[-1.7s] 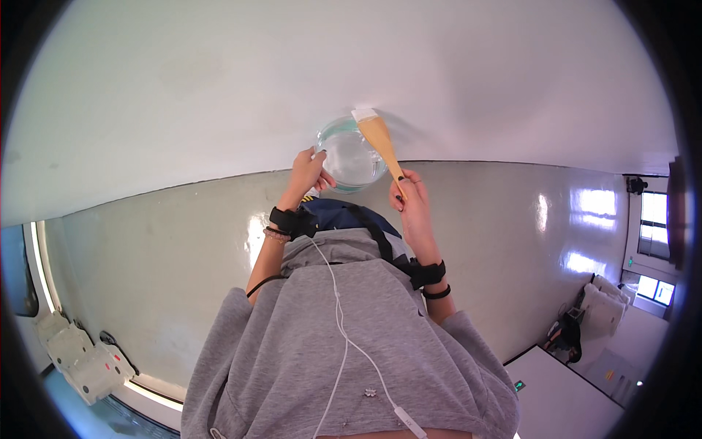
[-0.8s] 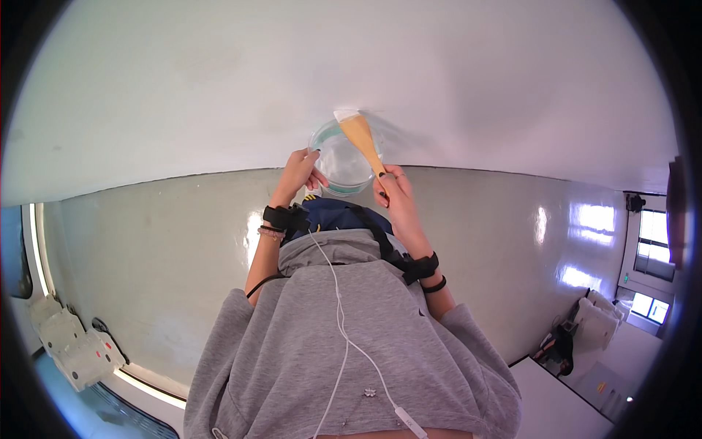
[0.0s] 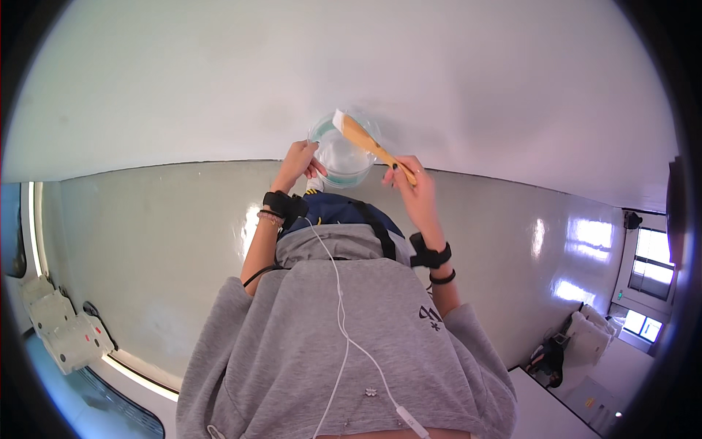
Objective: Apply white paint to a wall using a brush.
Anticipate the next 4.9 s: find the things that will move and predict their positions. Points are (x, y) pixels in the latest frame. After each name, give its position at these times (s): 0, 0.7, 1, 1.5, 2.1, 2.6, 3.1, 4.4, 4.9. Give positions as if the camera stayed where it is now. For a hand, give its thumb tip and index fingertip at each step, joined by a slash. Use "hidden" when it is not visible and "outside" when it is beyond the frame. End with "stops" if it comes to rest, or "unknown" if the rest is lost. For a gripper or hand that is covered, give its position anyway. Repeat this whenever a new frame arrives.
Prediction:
clear plastic paint container: (346, 148) (340, 151) (352, 151) (350, 151) (338, 152) (344, 156) (322, 160) (306, 174) (303, 171)
wooden-handled paintbrush: (367, 142) (374, 128) (400, 135) (398, 145) (372, 125) (422, 140) (340, 119) (368, 124) (442, 140)
left hand: (316, 143)/(320, 153) (314, 145)/(319, 155) (327, 141)/(330, 150) (324, 144)/(328, 152) (312, 149)/(316, 158) (318, 151)/(322, 160) (296, 159)/(301, 169) (280, 179)/(285, 185) (278, 175)/(283, 180)
right hand: (399, 168)/(394, 161) (391, 154)/(393, 145) (414, 165)/(416, 156) (420, 179)/(420, 170) (391, 155)/(392, 144) (430, 174)/(432, 166) (361, 146)/(361, 136) (389, 150)/(389, 141) (449, 167)/(451, 163)

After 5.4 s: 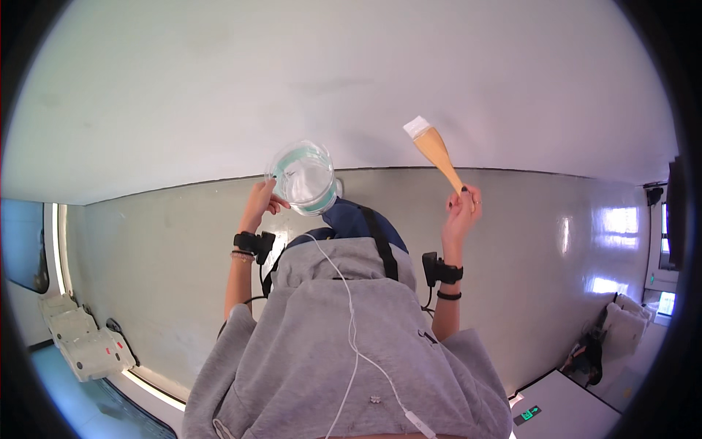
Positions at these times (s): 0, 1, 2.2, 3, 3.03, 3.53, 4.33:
clear plastic paint container: (303, 177) (292, 212) (263, 202) (203, 173) (203, 173) (199, 177) (199, 189)
wooden-handled paintbrush: (438, 155) (311, 218) (268, 219) (221, 169) (220, 170) (216, 158) (214, 163)
left hand: (273, 178)/(280, 188) (270, 216)/(275, 217) (245, 221)/(253, 216) (191, 202)/(184, 199) (189, 202)/(183, 199) (184, 173)/(173, 162) (181, 187)/(171, 188)
right hand: (465, 190)/(462, 186) (324, 212)/(329, 214) (271, 232)/(273, 220) (221, 157)/(232, 164) (221, 157)/(231, 165) (212, 132)/(224, 149) (206, 127)/(214, 148)

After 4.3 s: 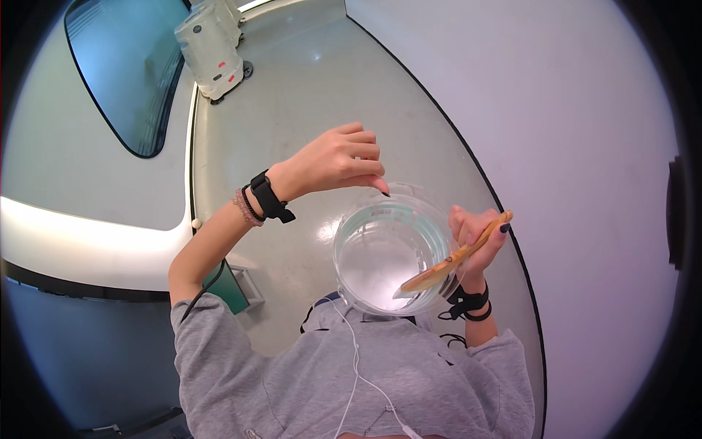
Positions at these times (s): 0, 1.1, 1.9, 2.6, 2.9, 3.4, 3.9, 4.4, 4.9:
clear plastic paint container: (393, 251) (393, 249) (387, 255) (328, 177) (245, 125) (217, 120) (225, 91) (237, 51) (254, 15)
wooden-handled paintbrush: (448, 264) (453, 262) (451, 263) (371, 187) (277, 119) (222, 100) (225, 83) (226, 50) (256, 14)
left hand: (381, 193)/(371, 174) (342, 152)/(326, 181) (349, 198)/(338, 195) (283, 219)/(304, 213) (242, 171)/(263, 177) (215, 148)/(224, 151) (222, 112)/(225, 119) (223, 71)/(235, 72) (241, 27)/(239, 25)
right hand: (509, 226)/(471, 242) (525, 219)/(482, 244) (516, 204)/(477, 237) (383, 136)/(385, 155) (272, 88)/(288, 109) (214, 87)/(231, 98) (226, 82)/(226, 80) (226, 50)/(228, 48) (260, 7)/(262, 13)

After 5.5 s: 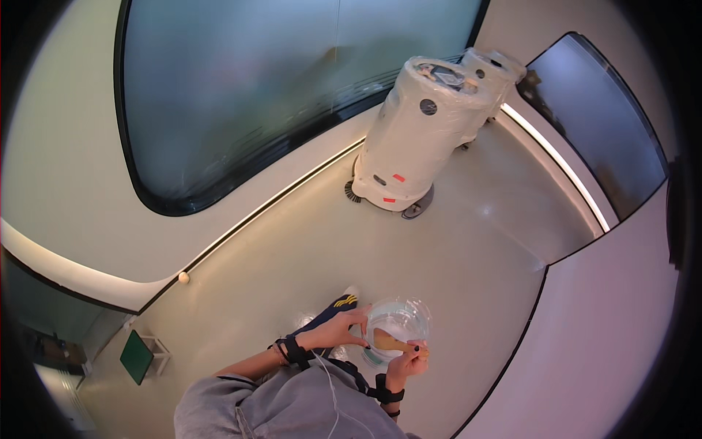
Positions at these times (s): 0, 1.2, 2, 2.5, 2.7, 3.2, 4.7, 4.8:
clear plastic paint container: (397, 330) (495, 214) (533, 177) (542, 151) (535, 142) (525, 140) (460, 91) (458, 90)
wooden-handled paintbrush: (394, 344) (500, 217) (534, 180) (544, 154) (538, 146) (530, 139) (467, 88) (465, 88)
left hand: (366, 342)/(361, 331) (485, 218)/(482, 214) (526, 177)/(524, 174) (533, 141)/(527, 144) (529, 142)/(522, 148) (521, 143)/(516, 147) (458, 91)/(457, 96) (457, 90)/(458, 95)
right hand: (420, 344)/(410, 344) (520, 215)/(511, 220) (546, 182)/(541, 185) (553, 154)/(549, 157) (545, 145)/(541, 149) (532, 138)/(532, 140) (478, 86)/(474, 88) (476, 86)/(472, 88)

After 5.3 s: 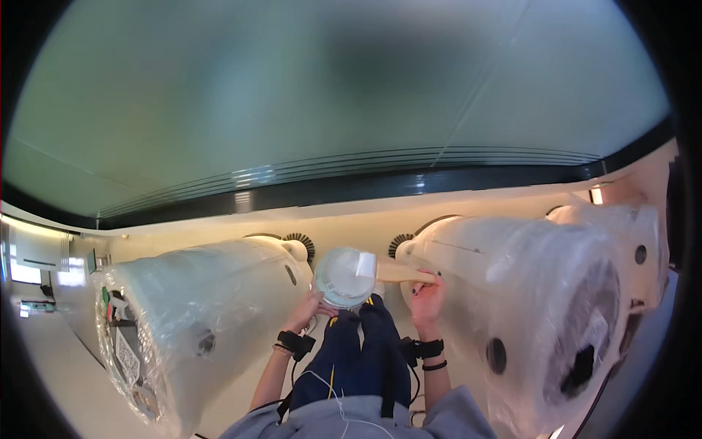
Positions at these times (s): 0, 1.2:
clear plastic paint container: (344, 277) (351, 235)
wooden-handled paintbrush: (395, 271) (371, 220)
left hand: (321, 291)/(322, 283) (337, 241)/(336, 234)
right hand: (440, 274)/(422, 271) (396, 215)/(386, 216)

